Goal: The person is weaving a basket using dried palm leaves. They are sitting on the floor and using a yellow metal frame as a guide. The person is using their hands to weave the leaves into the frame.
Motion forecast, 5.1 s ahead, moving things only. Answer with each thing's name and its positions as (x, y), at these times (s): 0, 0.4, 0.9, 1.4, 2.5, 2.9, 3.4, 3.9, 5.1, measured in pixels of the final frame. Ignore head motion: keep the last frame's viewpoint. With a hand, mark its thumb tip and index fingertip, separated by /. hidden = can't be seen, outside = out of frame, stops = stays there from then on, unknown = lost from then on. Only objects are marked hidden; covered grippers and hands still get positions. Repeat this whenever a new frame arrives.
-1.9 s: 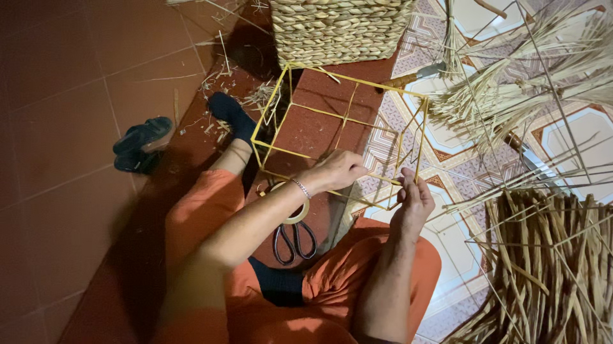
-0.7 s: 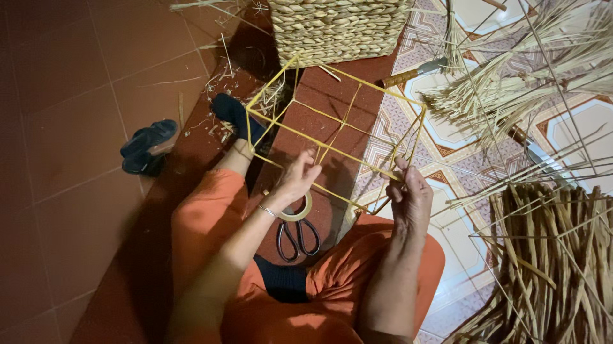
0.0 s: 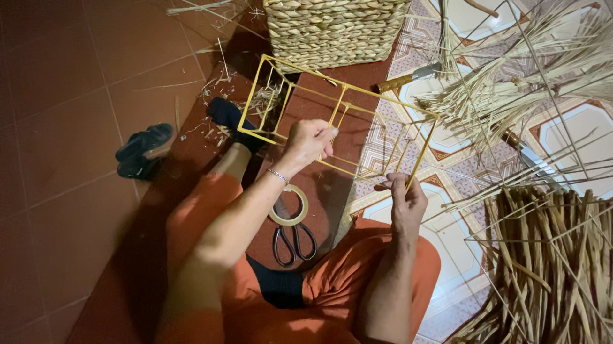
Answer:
yellow wire basket frame: (337, 122) (343, 121) (348, 127) (345, 133) (361, 137) (344, 151) (337, 135) (342, 133) (351, 133)
left hand: (336, 130)/(335, 139) (316, 119)/(317, 110) (313, 160)/(325, 151) (339, 165)/(349, 172) (349, 167)/(353, 169) (341, 132)/(347, 135) (342, 108)/(346, 111) (339, 144)/(344, 149) (333, 173)/(333, 162)
right hand: (400, 178)/(391, 177) (415, 175)/(400, 176) (420, 180)/(407, 177) (440, 186)/(427, 182) (469, 182)/(448, 176) (437, 167)/(421, 157) (403, 180)/(408, 170) (416, 178)/(401, 180) (421, 175)/(405, 177)

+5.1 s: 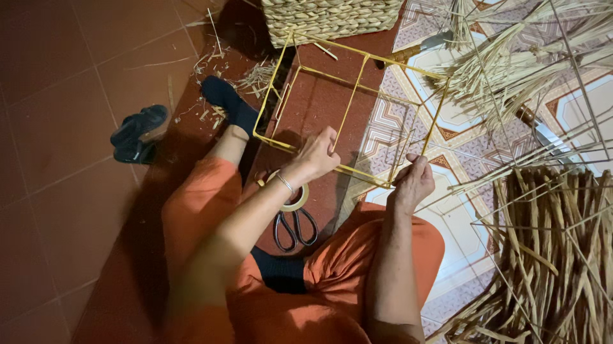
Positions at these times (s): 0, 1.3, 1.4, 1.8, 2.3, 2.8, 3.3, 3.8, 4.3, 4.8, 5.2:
yellow wire basket frame: (351, 111) (353, 110) (355, 107) (351, 106) (352, 113) (350, 105) (346, 127) (343, 123) (335, 125) (331, 125) (328, 122)
left hand: (331, 155)/(331, 143) (352, 164)/(356, 166) (348, 159)/(349, 156) (300, 146)/(294, 146) (303, 143)/(295, 145) (307, 117)/(300, 120) (304, 78)/(296, 67) (329, 166)/(322, 162) (327, 160)/(324, 159) (321, 160)/(319, 153) (327, 141)/(311, 110)
right hand: (425, 157)/(408, 158) (428, 155)/(412, 158) (428, 154)/(412, 157) (429, 153)/(412, 156) (429, 154)/(412, 152) (444, 158)/(423, 146) (428, 166)/(419, 154) (431, 163)/(420, 152) (422, 169)/(414, 156) (417, 169)/(410, 156) (411, 170)/(406, 156)

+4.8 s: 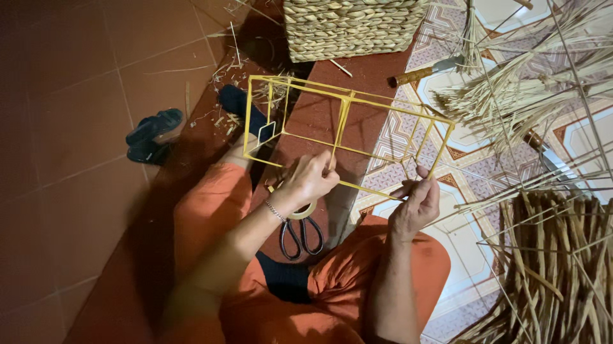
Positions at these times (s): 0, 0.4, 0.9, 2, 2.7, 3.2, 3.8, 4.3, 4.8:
yellow wire basket frame: (345, 136) (342, 132) (337, 131) (337, 130) (338, 126) (341, 118) (334, 122) (330, 130) (310, 111)
left hand: (333, 168)/(331, 161) (341, 150)/(327, 120) (342, 106)/(339, 92) (346, 103)/(346, 99) (331, 176)/(331, 177) (357, 174)/(356, 176) (354, 173)/(349, 174) (347, 179)/(349, 182) (333, 165)/(332, 156)
right hand: (427, 182)/(421, 169) (422, 183)/(417, 169) (411, 183)/(410, 170) (413, 183)/(409, 172) (417, 179)/(409, 165) (435, 177)/(421, 161) (413, 178)/(409, 171) (423, 176)/(408, 175) (388, 170)/(396, 156)

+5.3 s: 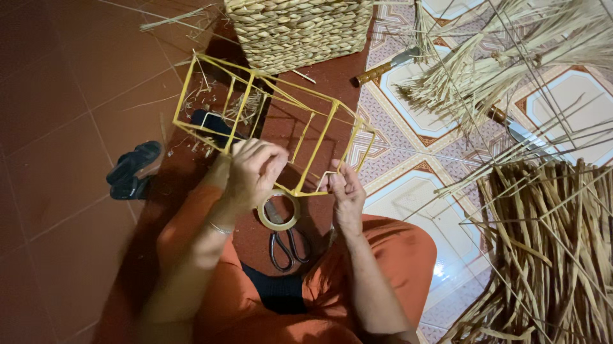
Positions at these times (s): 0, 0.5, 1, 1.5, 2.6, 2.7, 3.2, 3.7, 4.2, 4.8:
yellow wire basket frame: (275, 122) (268, 121) (309, 130) (297, 137) (285, 142) (285, 141) (280, 141) (285, 141) stops
left hand: (286, 158)/(283, 157) (282, 157)/(280, 153) (232, 163)/(240, 165) (243, 147)/(217, 127) (274, 133)/(286, 132) (268, 132)/(289, 132) (274, 137)/(270, 134) (275, 175)/(276, 170) (275, 168)/(261, 148) (286, 201)/(289, 198)
right hand: (335, 176)/(335, 162) (329, 176)/(338, 156) (370, 172)/(355, 171) (354, 183)/(342, 186) (338, 190)/(328, 192) (336, 191)/(328, 193) (336, 191)/(327, 194) (339, 190)/(332, 186) (323, 196)/(333, 175) (331, 194)/(341, 168)

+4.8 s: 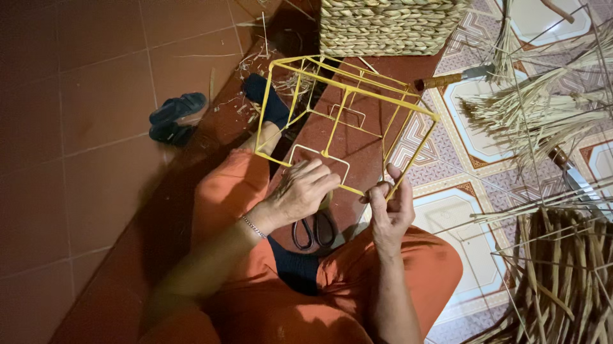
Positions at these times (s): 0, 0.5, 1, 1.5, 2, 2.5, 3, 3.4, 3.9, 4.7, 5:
yellow wire basket frame: (345, 124) (349, 125) (350, 123) (350, 123) (351, 117) (339, 116) (325, 95) (313, 82) (360, 116) (363, 129) (361, 131)
left hand: (329, 185)/(333, 183) (340, 186)/(338, 178) (346, 184)/(341, 178) (350, 190)/(352, 175) (347, 182)/(354, 179) (342, 181)/(338, 176) (344, 180)/(336, 182) (285, 141)/(287, 151) (258, 122)/(268, 131) (324, 125)/(322, 121) (372, 108)/(365, 106)
right hand: (373, 189)/(390, 166) (369, 189)/(396, 164) (371, 188)/(399, 164) (371, 188)/(397, 165) (372, 186)/(398, 166) (369, 192)/(384, 168) (324, 192)/(345, 158) (401, 163)/(408, 156) (443, 176)/(430, 172) (438, 186)/(425, 183) (433, 188)/(422, 184)

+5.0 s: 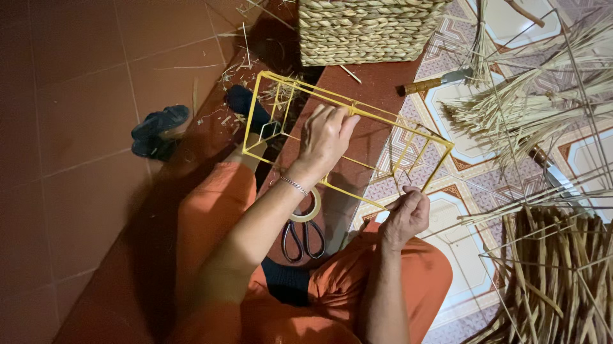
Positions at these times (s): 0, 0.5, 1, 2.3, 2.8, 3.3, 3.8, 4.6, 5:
yellow wire basket frame: (345, 140) (348, 140) (345, 142) (337, 140) (344, 139) (344, 126) (334, 126) (339, 129) (346, 133)
left hand: (354, 117)/(347, 115) (358, 116)/(359, 125) (336, 157)/(343, 163) (321, 176)/(321, 154) (333, 182)/(327, 181) (329, 161)/(330, 157) (329, 180)/(328, 144) (258, 139)/(249, 128) (247, 148)/(259, 156)
right hand: (417, 194)/(407, 190) (418, 193)/(406, 191) (416, 193)/(405, 190) (424, 192)/(416, 178) (429, 190)/(420, 182) (414, 187)/(407, 175) (408, 186)/(396, 176) (411, 187)/(409, 176) (431, 184)/(431, 169)

